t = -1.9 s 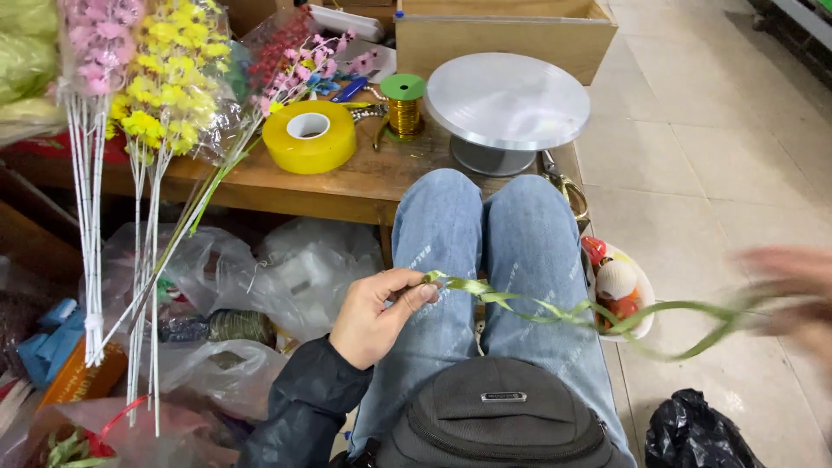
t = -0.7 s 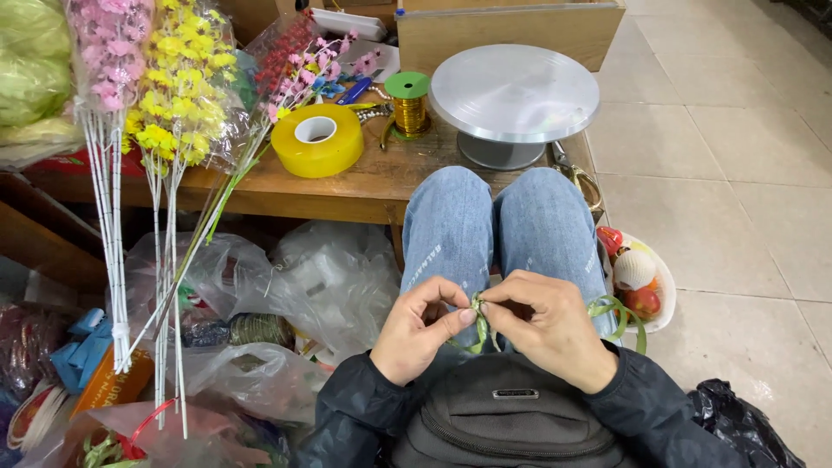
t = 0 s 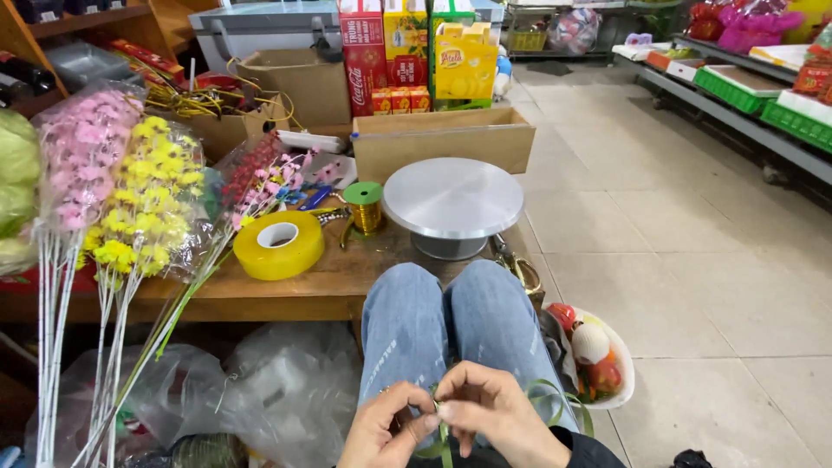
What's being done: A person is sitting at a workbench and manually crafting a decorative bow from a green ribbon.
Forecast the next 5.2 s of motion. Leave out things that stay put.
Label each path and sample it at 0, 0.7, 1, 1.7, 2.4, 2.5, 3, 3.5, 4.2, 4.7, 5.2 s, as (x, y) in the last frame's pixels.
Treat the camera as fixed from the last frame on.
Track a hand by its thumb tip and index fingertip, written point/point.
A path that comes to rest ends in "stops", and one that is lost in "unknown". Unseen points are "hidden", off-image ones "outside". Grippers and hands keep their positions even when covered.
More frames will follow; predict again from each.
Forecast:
green ribbon: (439, 413) (436, 401) (421, 406) (435, 405) (437, 397) (436, 400) (455, 429) (391, 431) (439, 332) (562, 276) (465, 328)
left hand: (439, 413)/(430, 419) (432, 406)/(428, 411) (415, 414)/(412, 417) (427, 408)/(421, 378) (419, 404)/(422, 410) (417, 403)/(416, 414) (402, 390)/(395, 361) (228, 370)/(215, 350) (422, 352)/(421, 354) (434, 458)/(429, 459) outside/(587, 465)
right hand: (438, 404)/(437, 400) (447, 388)/(448, 398) (427, 416)/(429, 417) (446, 399)/(447, 390) (469, 384)/(461, 379) (479, 379)/(481, 376) (474, 400)/(453, 370) (470, 404)/(459, 418) (458, 320)/(433, 327) (590, 270)/(576, 258) (495, 301)/(482, 295)

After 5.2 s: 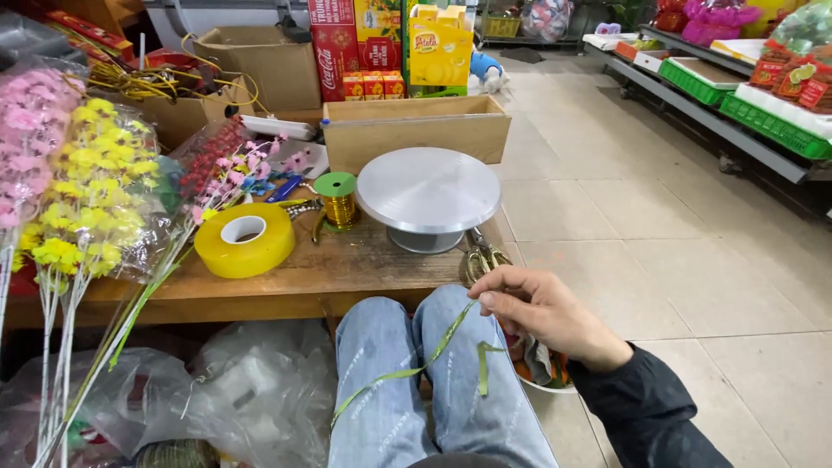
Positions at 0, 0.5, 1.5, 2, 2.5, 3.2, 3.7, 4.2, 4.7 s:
green ribbon: (455, 325) (455, 321) (467, 302) (434, 322) (422, 329) (435, 336) (435, 341) (437, 342) (442, 340)
left hand: (575, 464)/(568, 449) (453, 344)/(446, 299) (401, 353)/(408, 338) (428, 357)/(431, 343) (429, 349)/(424, 338) (428, 356)/(417, 353) (427, 354)/(429, 348) (433, 358)/(431, 338) (437, 359)/(429, 353)
right hand: (485, 297)/(471, 290) (481, 319)/(458, 303) (511, 292)/(497, 273) (442, 342)/(433, 305) (432, 362)/(416, 316) (437, 339)/(436, 351) (438, 339)/(434, 353) (438, 344)/(439, 358) (443, 341)/(441, 353)

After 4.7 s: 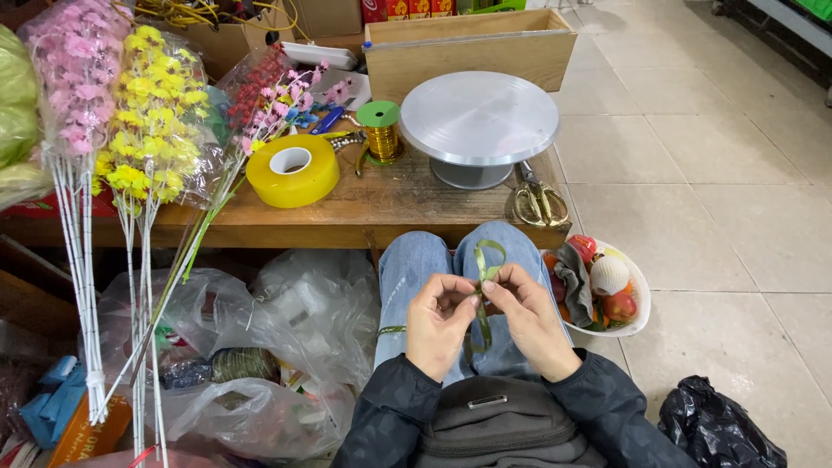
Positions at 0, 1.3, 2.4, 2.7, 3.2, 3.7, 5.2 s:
green ribbon: (484, 279) (483, 303) (546, 264) (529, 275) (518, 283) (497, 302) (464, 309)
left hand: (478, 298)/(470, 291) (482, 312)/(456, 305) (439, 314)/(448, 299) (425, 311)/(427, 308) (406, 321)/(399, 322) (411, 305)/(407, 300) (456, 322)/(450, 289)
right hand: (485, 280)/(483, 292) (483, 306)/(475, 305) (561, 256)/(566, 261) (546, 265)/(550, 270) (525, 282)/(517, 280) (499, 293)/(495, 297) (462, 306)/(459, 309)

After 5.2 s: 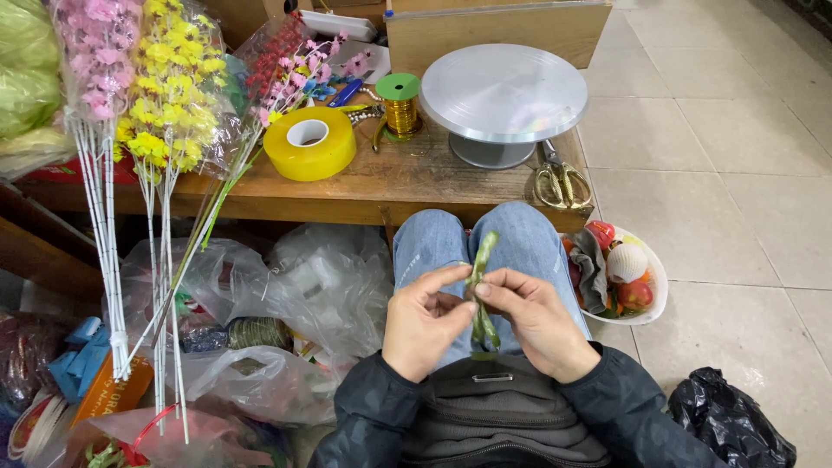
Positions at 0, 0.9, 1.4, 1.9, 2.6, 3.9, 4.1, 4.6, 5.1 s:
green ribbon: (478, 289) (479, 290) (483, 289) (476, 292) (473, 285) (476, 287) (474, 289) (491, 277) (528, 274)
left hand: (470, 301)/(465, 268) (448, 279)/(459, 272) (463, 291)/(455, 267) (468, 303)/(460, 270) (469, 303)/(463, 263) (473, 303)/(471, 265) (471, 303)/(473, 266) (465, 302)/(459, 276) (459, 302)/(441, 290)
right hand: (477, 285)/(474, 288) (482, 296)/(479, 300) (481, 287)/(482, 293) (479, 292)/(478, 297) (474, 287)/(474, 291) (469, 286)/(463, 288) (465, 292)/(463, 289) (488, 284)/(489, 287) (538, 278)/(541, 289)

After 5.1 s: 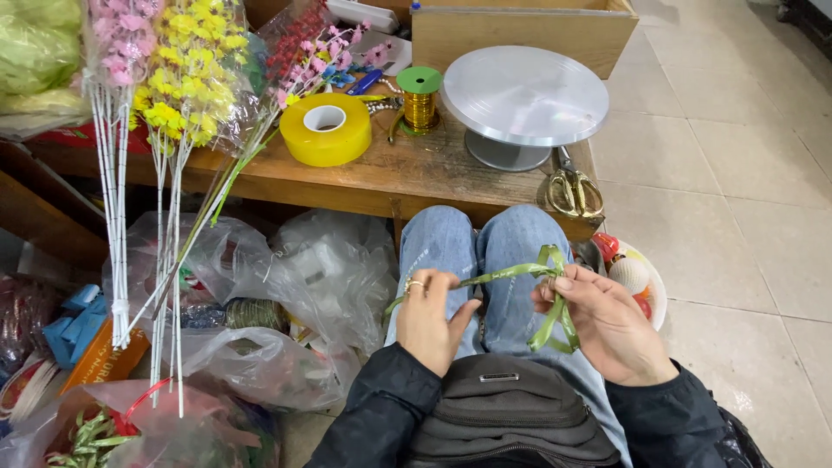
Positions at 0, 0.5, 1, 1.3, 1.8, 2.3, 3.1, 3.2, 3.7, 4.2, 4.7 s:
green ribbon: (546, 276) (551, 275) (593, 256) (590, 259) (581, 255) (590, 255) (541, 261) (536, 261) (546, 242) (513, 255) (496, 267)
left hand: (472, 298)/(455, 285) (456, 287)/(462, 268) (474, 298)/(480, 277) (453, 281)/(461, 278) (463, 296)/(469, 285) (470, 293)/(479, 285) (447, 283)/(471, 286) (450, 283)/(480, 284) (459, 298)/(490, 297) (479, 292)/(483, 262) (485, 295)/(489, 261)
right hand: (558, 280)/(560, 292) (560, 276)/(563, 286) (605, 258)/(603, 264) (596, 267)/(592, 272) (585, 266)/(584, 269) (597, 262)/(599, 274) (569, 270)/(566, 262) (567, 268)/(561, 260) (572, 247)/(565, 247) (519, 268)/(521, 286) (496, 281)/(496, 287)

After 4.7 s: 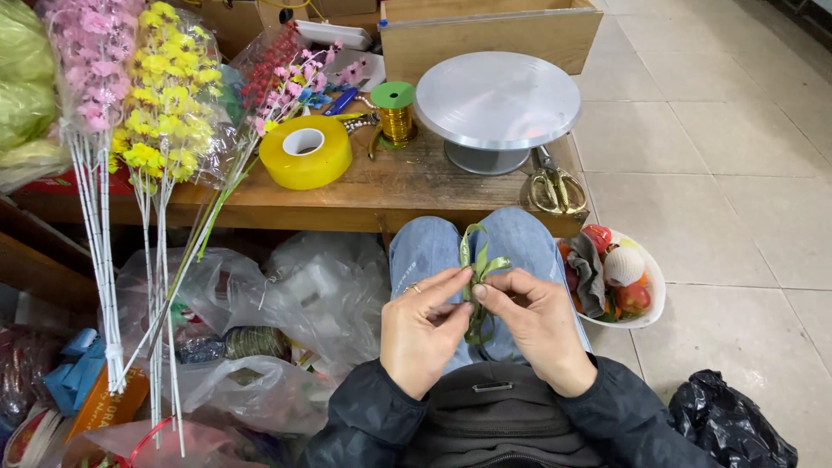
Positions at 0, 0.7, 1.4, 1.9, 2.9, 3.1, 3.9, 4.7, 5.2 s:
green ribbon: (477, 277) (483, 277) (508, 267) (496, 284) (528, 266) (506, 278) (516, 267) (506, 281) (510, 281)
left hand: (468, 306)/(468, 272) (472, 308)/(479, 274) (484, 313)/(466, 254) (494, 288)/(490, 276) (414, 271)/(399, 253) (492, 288)/(505, 298) (506, 285)/(507, 260) (502, 289)/(496, 267) (510, 293)/(503, 282)
right hand: (478, 290)/(479, 297) (476, 293)/(471, 285) (509, 270)/(504, 276) (484, 287)/(486, 304) (542, 269)/(537, 275) (522, 288)/(510, 291) (528, 278)/(527, 281) (516, 287)/(508, 280) (517, 286)/(512, 287)

